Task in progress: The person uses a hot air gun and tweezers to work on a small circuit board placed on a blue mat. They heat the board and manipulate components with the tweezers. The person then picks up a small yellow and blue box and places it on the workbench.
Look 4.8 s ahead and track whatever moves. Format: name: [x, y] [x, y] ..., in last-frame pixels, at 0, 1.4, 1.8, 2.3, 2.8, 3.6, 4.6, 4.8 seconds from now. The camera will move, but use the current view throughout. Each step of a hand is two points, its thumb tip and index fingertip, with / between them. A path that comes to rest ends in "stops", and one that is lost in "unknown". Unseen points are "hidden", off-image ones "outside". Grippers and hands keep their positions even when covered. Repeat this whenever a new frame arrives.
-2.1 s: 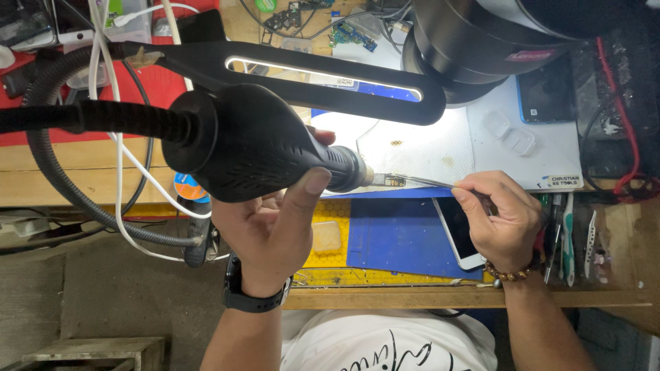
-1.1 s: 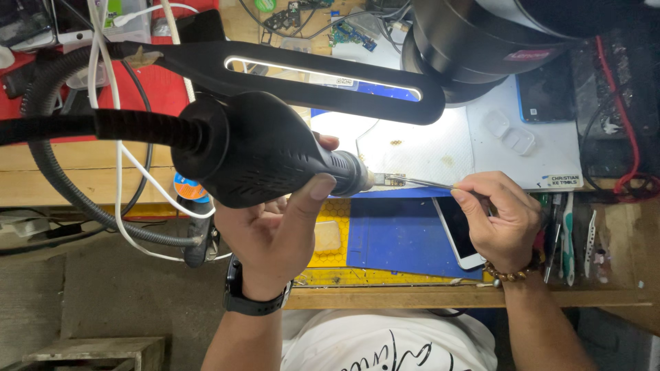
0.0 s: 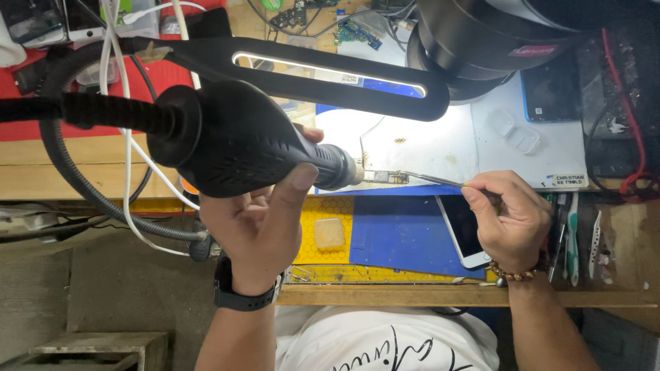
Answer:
black hot air gun: [247, 140] [277, 146] [277, 148] [280, 149] [271, 149] [226, 133] [310, 132] [241, 134]
left hand: [315, 172]/[289, 142] [346, 179]/[323, 152] [345, 181]/[323, 154] [349, 182]/[324, 152] [338, 181]/[315, 154] [294, 165]/[263, 128] [359, 172]/[341, 148] [308, 169]/[282, 139]

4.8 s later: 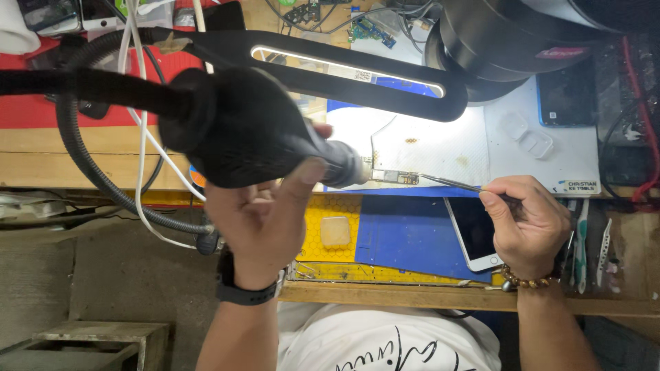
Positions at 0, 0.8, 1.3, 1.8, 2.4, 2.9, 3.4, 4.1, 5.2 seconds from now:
black hot air gun: [258, 130] [249, 124] [315, 125] [291, 128] [238, 121] [243, 124] [245, 124] [238, 125] [238, 130]
metal tweezers: [464, 185] [465, 186] [465, 187] [461, 188] [421, 182] stops
left hand: [323, 167]/[299, 136] [315, 160]/[292, 137] [366, 171]/[345, 140] [343, 171]/[322, 144] [305, 161]/[280, 133] [310, 161]/[283, 131] [311, 163]/[286, 136] [308, 162]/[286, 138] [307, 167]/[282, 140]
right hand: [486, 187]/[489, 190] [487, 187]/[490, 192] [487, 187]/[490, 188] [483, 188]/[485, 190] [443, 183]/[445, 183] [442, 182]/[444, 182] [442, 182]/[444, 182] [443, 181]/[444, 183] [436, 183]/[440, 182]

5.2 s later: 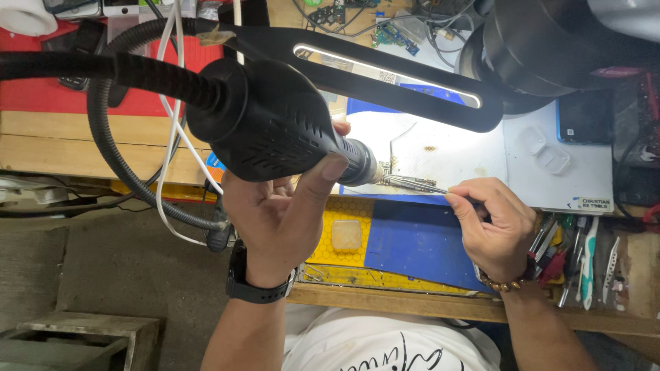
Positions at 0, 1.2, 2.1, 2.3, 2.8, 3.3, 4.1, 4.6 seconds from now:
black hot air gun: [278, 124] [284, 129] [283, 129] [284, 130] [290, 132] [291, 132] [301, 131] [291, 130]
left hand: [343, 165]/[321, 136] [347, 172]/[327, 147] [346, 169]/[324, 144] [348, 172]/[326, 146] [352, 172]/[333, 147] [352, 173]/[333, 147] [360, 173]/[339, 144] [354, 169]/[335, 143]
right hand: [451, 192]/[455, 190] [453, 194]/[455, 196] [455, 192]/[457, 193] [456, 191]/[458, 193] [457, 191]/[458, 193] [456, 190]/[458, 190] [466, 195]/[466, 197] [459, 196]/[460, 199]

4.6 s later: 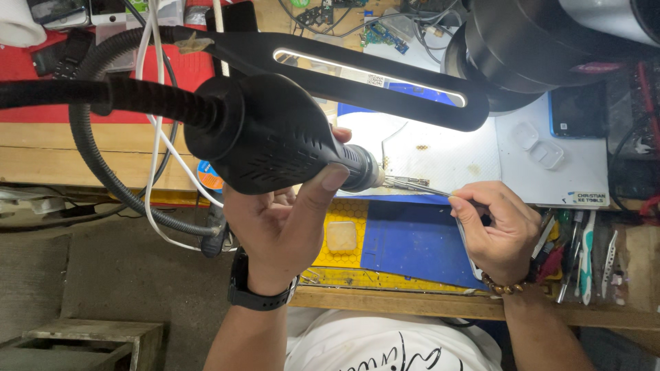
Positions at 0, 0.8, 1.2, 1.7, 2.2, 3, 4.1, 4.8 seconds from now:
black hot air gun: [276, 136] [299, 137] [308, 139] [305, 140] [313, 140] [333, 130] [351, 139] [351, 137]
metal tweezers: [433, 191] [450, 192] [448, 194] [447, 195] [448, 195] [464, 198] [468, 196] [470, 199]
left hand: [342, 173]/[321, 147] [361, 177]/[341, 149] [368, 179]/[350, 149] [366, 179]/[347, 150] [373, 181]/[351, 149] [392, 173]/[373, 143] [408, 182]/[394, 156] [408, 180]/[394, 153]
right hand: [455, 194]/[456, 197] [476, 193]/[477, 196] [472, 197]/[474, 199] [469, 197]/[472, 199] [472, 197]/[474, 199] [482, 198]/[486, 200] [492, 199]/[496, 199] [494, 202]/[497, 202]

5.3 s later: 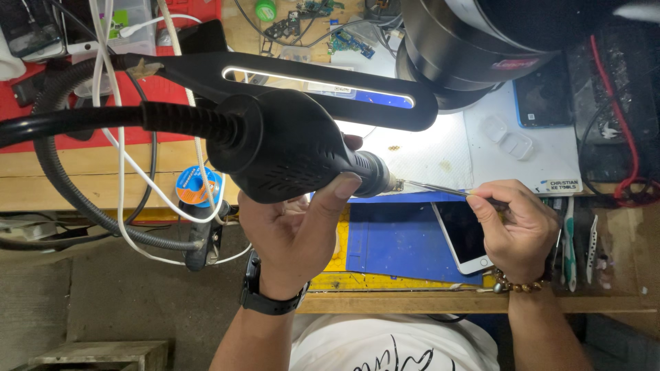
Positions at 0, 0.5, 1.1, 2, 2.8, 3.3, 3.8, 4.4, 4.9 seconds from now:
black hot air gun: [293, 147] [293, 146] [155, 166] hidden hidden hidden hidden hidden hidden
metal tweezers: [450, 190] [451, 189] [455, 180] [504, 191] [462, 195] [482, 94] [508, 120] [442, 248] [420, 261]
left hand: [356, 182]/[337, 159] [355, 182]/[335, 159] [230, 196]/[180, 150] outside outside outside [348, 176]/[338, 156] [360, 209]/[359, 192] [355, 216]/[358, 199]
right hand: [473, 191]/[477, 191] [473, 190]/[475, 190] [480, 185]/[484, 184] [528, 206]/[526, 206] [491, 205]/[489, 202] [516, 104]/[515, 102] [541, 138]/[545, 131] [465, 256]/[466, 247] [443, 266]/[445, 264]

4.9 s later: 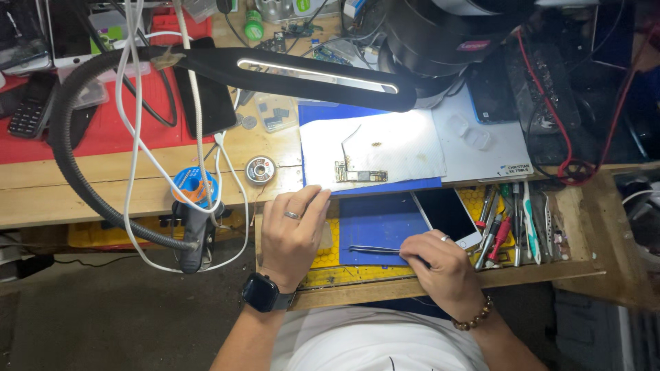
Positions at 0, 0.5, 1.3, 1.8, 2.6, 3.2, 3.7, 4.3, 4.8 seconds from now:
small yellow and blue fan box: hidden hidden outside outside outside [407, 213] [341, 234] [330, 235] [314, 237]
left hand: [325, 206]/[326, 189] [318, 200]/[319, 185] [325, 202]/[328, 187] [327, 211]/[328, 196] [325, 215]/[324, 196] [370, 249]/[346, 202] [360, 262]/[338, 210] [341, 267]/[331, 213] [304, 242]/[319, 221]
right hand: [403, 254]/[405, 251] [411, 321]/[417, 315] [429, 338]/[429, 333] [623, 195]/[622, 191] outside [427, 223]/[429, 217] [377, 271]/[381, 207] [358, 262]/[360, 209] [345, 274]/[342, 219]

